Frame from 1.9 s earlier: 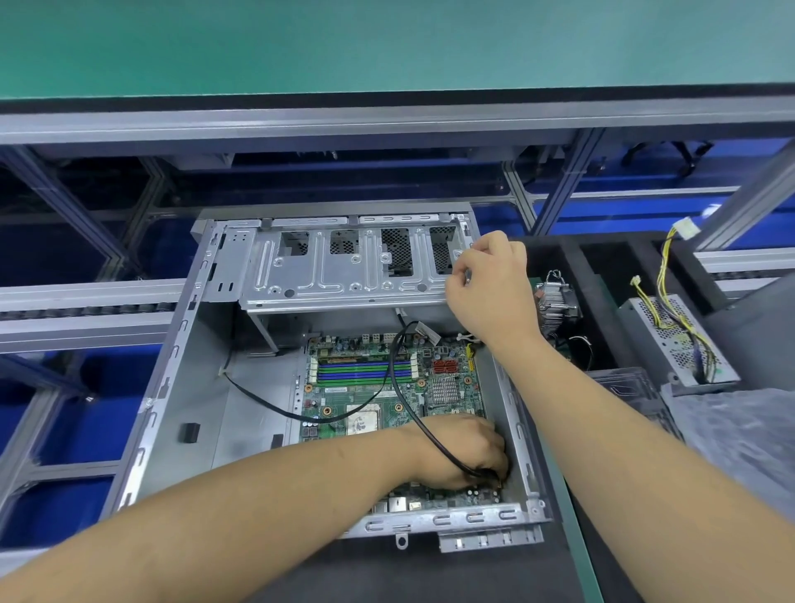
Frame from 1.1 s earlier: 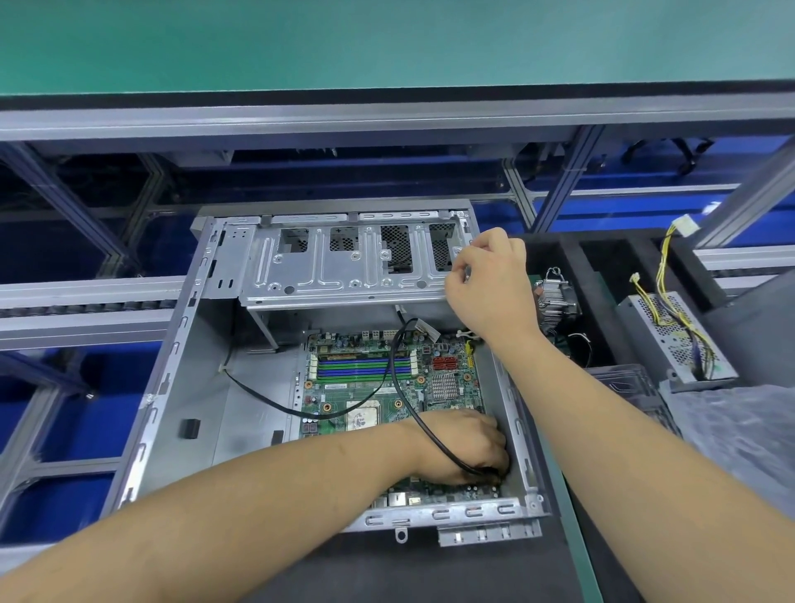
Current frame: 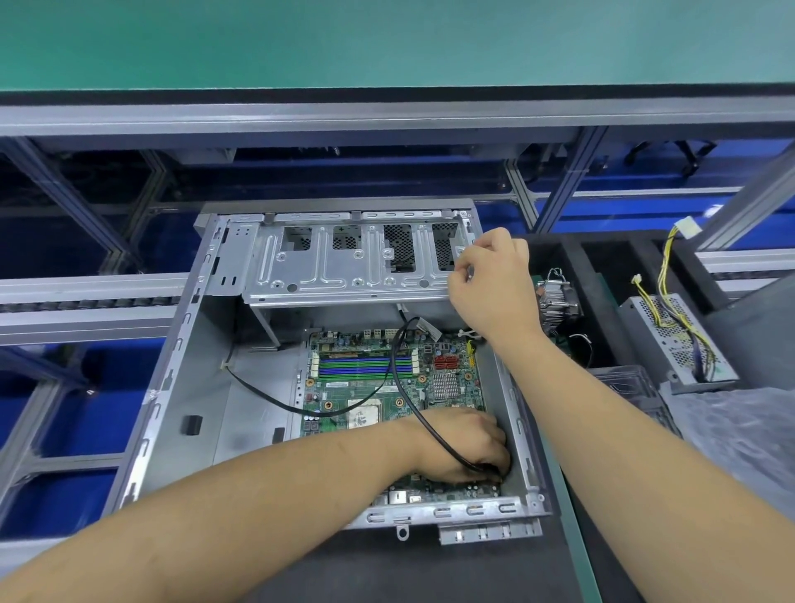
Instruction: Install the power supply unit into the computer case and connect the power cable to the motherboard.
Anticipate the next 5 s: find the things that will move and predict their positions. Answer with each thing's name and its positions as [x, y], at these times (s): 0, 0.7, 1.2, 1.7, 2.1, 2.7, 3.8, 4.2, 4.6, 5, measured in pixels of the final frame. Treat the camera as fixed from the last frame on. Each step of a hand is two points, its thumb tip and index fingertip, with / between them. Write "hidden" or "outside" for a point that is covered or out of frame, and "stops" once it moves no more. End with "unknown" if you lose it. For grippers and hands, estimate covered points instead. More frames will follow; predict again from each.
thick black cable: [406, 400] [407, 400] [409, 403] [408, 404] [410, 404] [410, 400] [405, 393] [409, 393] [405, 394] [397, 385]
left hand: [490, 469]/[487, 466] [494, 469]/[495, 466] [493, 468]/[494, 465] [490, 465]/[491, 465] [491, 471]/[490, 469] [494, 471]/[487, 468] [497, 468]/[484, 466] [495, 475]/[485, 479] [498, 484]/[489, 481] [421, 442]/[433, 419]

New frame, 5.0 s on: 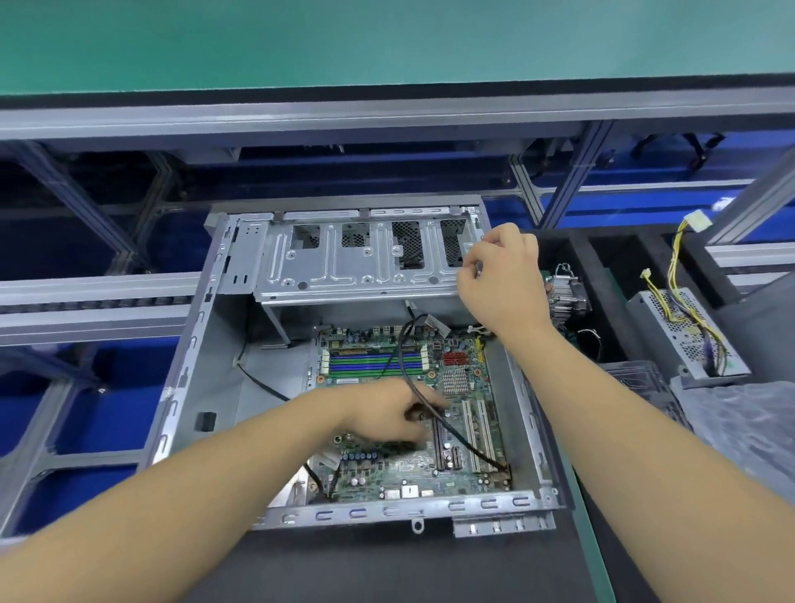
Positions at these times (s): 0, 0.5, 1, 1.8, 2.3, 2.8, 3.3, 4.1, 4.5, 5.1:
thin black cable: [283, 398] [283, 398] [275, 447] [267, 389] [266, 356] [272, 351] [298, 358] [310, 353] [314, 353] [320, 351]
left hand: [432, 438]/[443, 415] [325, 352]/[355, 341] [353, 409]/[350, 402] [316, 387]/[310, 392] [284, 375]/[295, 370] [311, 351]/[307, 372] [320, 360]/[314, 376] stops
right hand: [471, 267]/[470, 276] [471, 267]/[476, 274] [417, 362]/[415, 357] [342, 319]/[350, 334] [312, 311]/[315, 324] [330, 313]/[338, 323] [327, 332]/[345, 340] [330, 333]/[332, 335] [330, 333]/[335, 336] [336, 338]/[335, 343]

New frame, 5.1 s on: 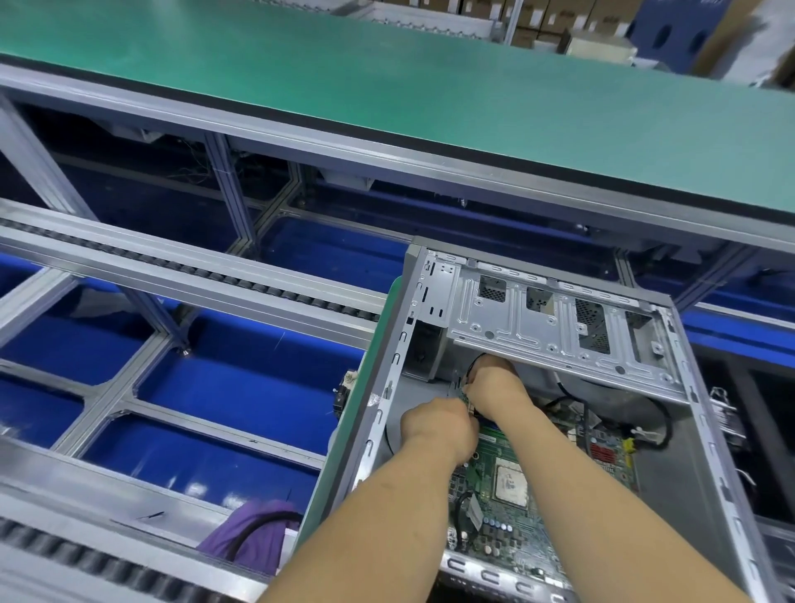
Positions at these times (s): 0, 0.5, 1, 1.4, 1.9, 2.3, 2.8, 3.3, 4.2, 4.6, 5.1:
CPU cooler with black fan and aluminium heatsink: [728, 420] [728, 420] [728, 420] [728, 420] [728, 420] [728, 420] [728, 420] [731, 434] [756, 407] outside [600, 361]
thin black cable: [462, 399] [462, 390] [446, 390] [451, 390] [448, 383] [451, 375] [406, 420] stops
left hand: [465, 412]/[450, 419] [466, 413]/[452, 419] [448, 389]/[442, 404] [477, 387]/[456, 369] [468, 374]/[451, 363] [462, 360]/[467, 369] [577, 375]/[574, 383] [743, 390]/[715, 358] [733, 400]/[751, 361] outside/[732, 341] [602, 433]/[566, 362]
right hand: [472, 390]/[474, 395] [488, 405]/[487, 404] [577, 415]/[578, 410] [577, 415]/[571, 416] [513, 412]/[516, 417] [492, 375]/[507, 408] [600, 409]/[612, 420] [747, 437]/[729, 384] [740, 429]/[746, 364] outside [594, 398]/[624, 313]

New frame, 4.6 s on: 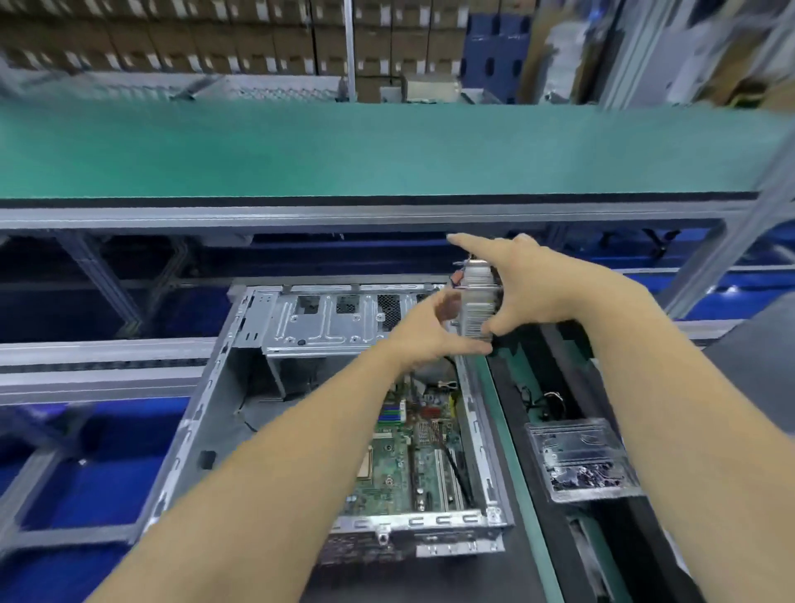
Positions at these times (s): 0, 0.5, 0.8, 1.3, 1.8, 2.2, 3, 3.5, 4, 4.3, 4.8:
CPU cooler with black fan and aluminium heatsink: [484, 301] [355, 337] [350, 391] [365, 442] [360, 445] [362, 436] [363, 444] [361, 451] [361, 455] stops
thin black cable: [251, 428] [251, 428] [303, 444] [308, 401] [308, 407] [309, 409] [308, 411] [310, 412] [309, 412] [310, 411] [310, 424]
left hand: [490, 351]/[460, 297] [361, 391]/[354, 347] [298, 436]/[316, 410] [305, 400]/[295, 421] [302, 401]/[298, 429] [307, 430]/[319, 426] [295, 411]/[301, 411] [291, 422]/[301, 420] [301, 426]/[305, 422] [308, 425]/[309, 416] [267, 417]/[276, 418]
right hand: [483, 333]/[449, 231] [337, 365]/[371, 297] [347, 436]/[352, 356] [369, 482]/[356, 396] [355, 485]/[343, 401] [347, 474]/[342, 388] [351, 487]/[343, 401] [346, 499]/[340, 411] [315, 435]/[332, 399] [307, 418]/[311, 408] [323, 406]/[319, 412]

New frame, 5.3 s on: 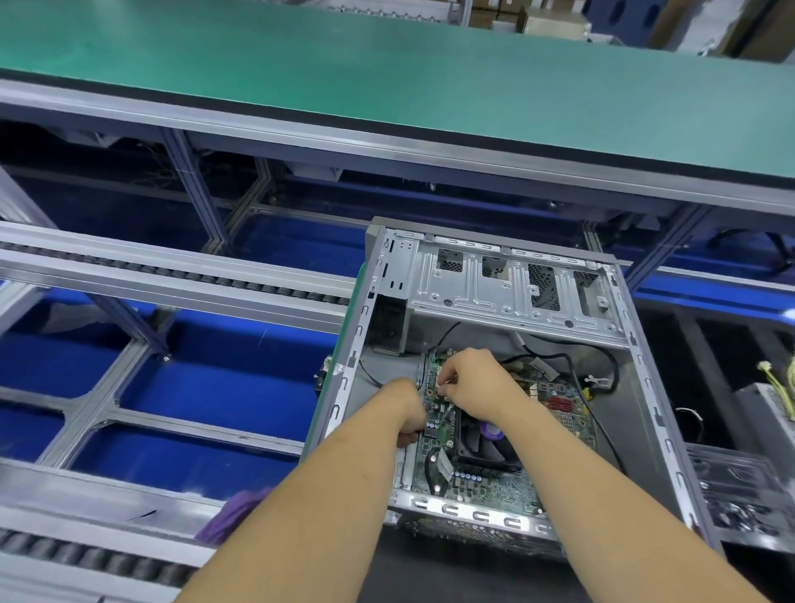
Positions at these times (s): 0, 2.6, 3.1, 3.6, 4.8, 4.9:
left hand: [411, 426]/[409, 423] [405, 418]/[400, 408] [415, 424]/[397, 417] [412, 423]/[395, 422] [401, 423]/[404, 420] [410, 414]/[410, 409]

